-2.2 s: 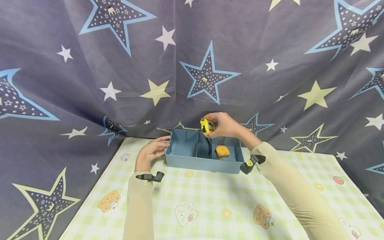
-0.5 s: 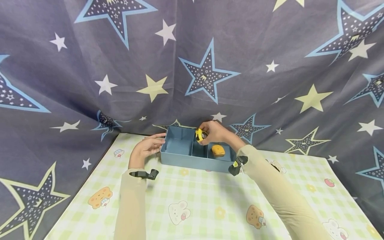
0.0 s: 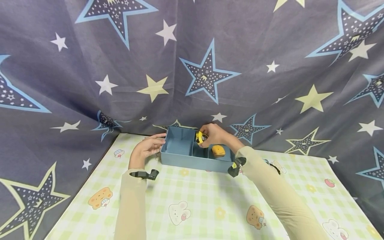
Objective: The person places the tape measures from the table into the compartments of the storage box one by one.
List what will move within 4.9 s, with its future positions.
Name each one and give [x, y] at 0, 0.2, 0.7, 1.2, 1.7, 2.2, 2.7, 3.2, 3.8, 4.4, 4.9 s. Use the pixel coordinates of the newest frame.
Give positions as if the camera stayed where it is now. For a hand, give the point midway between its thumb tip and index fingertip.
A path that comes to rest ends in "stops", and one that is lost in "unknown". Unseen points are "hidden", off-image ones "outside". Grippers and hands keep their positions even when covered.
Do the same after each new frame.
yellow and black tape measure: [201, 137] [201, 138] [201, 138] [201, 140] [201, 143] [202, 143] [202, 142] [202, 141] [202, 141] [201, 143] [201, 146]

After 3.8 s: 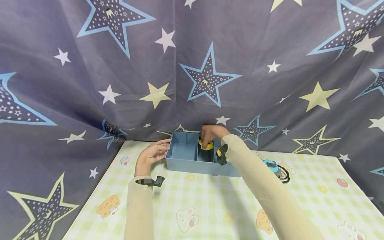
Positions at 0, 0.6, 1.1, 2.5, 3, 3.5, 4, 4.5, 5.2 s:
yellow and black tape measure: [206, 144] [206, 146] [206, 149] stops
right hand: [201, 144] [200, 146] [199, 149] [198, 153] [199, 153] [199, 152] [200, 149] [200, 146] [195, 140]

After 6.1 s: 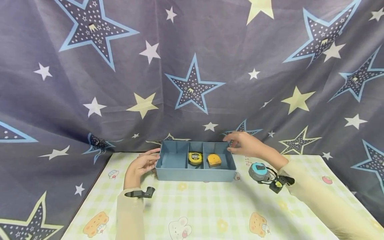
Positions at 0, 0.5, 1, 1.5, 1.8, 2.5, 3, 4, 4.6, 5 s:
right hand: [220, 145] [236, 150] [245, 159] [250, 165] [251, 167] [250, 169] stops

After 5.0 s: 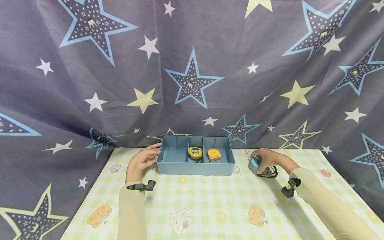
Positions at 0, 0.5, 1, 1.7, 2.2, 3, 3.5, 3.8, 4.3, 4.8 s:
grey and teal tape measure: [257, 165] [257, 164] [257, 165] [257, 165] [256, 165] [255, 162] [255, 159] [254, 156] [253, 155] [251, 150]
right hand: [248, 165] [248, 165] [248, 165] [249, 166] [248, 166] [247, 162] [247, 158] [245, 156] [245, 154] [243, 149]

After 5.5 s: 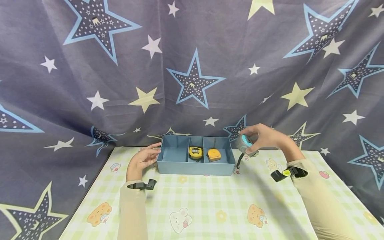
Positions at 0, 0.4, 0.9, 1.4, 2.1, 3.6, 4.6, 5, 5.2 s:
grey and teal tape measure: [246, 144] [238, 139] [223, 132] [209, 130] [193, 128] [182, 136] [180, 138] stops
right hand: [237, 142] [230, 138] [217, 132] [202, 130] [188, 128] [175, 135] [173, 138] [172, 139] [172, 141]

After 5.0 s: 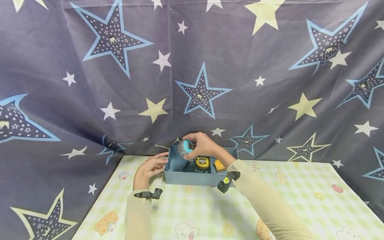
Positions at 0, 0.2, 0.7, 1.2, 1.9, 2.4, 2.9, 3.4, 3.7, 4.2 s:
grey and teal tape measure: [186, 149] [186, 149] [185, 152] [184, 154] [183, 155] [184, 157] stops
right hand: [179, 148] [179, 149] [178, 152] [177, 154] [176, 155] stops

